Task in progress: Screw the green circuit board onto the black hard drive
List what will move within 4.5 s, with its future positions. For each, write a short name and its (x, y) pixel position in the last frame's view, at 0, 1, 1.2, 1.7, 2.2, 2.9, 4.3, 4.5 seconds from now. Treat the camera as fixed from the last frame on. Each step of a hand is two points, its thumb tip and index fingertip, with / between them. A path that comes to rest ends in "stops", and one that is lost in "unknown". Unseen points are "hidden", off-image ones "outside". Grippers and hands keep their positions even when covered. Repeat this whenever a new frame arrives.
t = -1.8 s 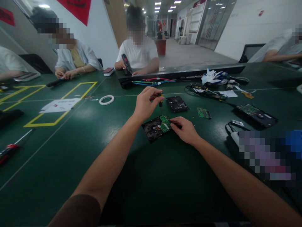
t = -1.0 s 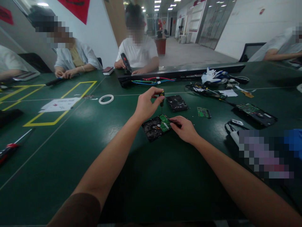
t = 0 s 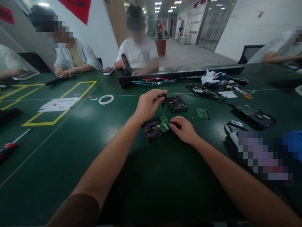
left hand: (163, 98)/(168, 92) (163, 99)/(164, 93) (166, 100)/(162, 94) (162, 98)/(166, 94) (165, 100)/(162, 95) (161, 98)/(165, 92) stops

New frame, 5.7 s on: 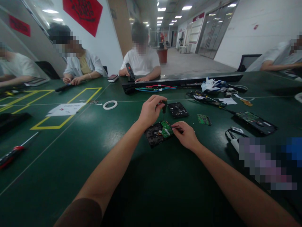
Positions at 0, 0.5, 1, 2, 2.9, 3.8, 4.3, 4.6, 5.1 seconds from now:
right hand: (174, 129)/(172, 127) (174, 129)/(172, 128) (174, 129)/(172, 127) (173, 129)/(172, 128) (173, 129)/(172, 128) (168, 139)/(168, 128) (168, 138)/(168, 127) (169, 134)/(168, 128) (170, 132)/(169, 128)

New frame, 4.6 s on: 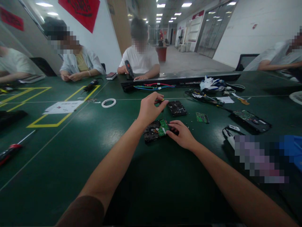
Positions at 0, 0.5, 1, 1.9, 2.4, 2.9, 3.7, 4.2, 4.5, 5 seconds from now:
left hand: (167, 101)/(164, 100) (160, 99)/(162, 98) (164, 102)/(164, 100) (167, 105)/(166, 101) (164, 103)/(166, 101) (167, 104)/(162, 100) (164, 103)/(166, 100) (166, 102)/(163, 100) (164, 98)/(165, 99) (161, 97)/(162, 100)

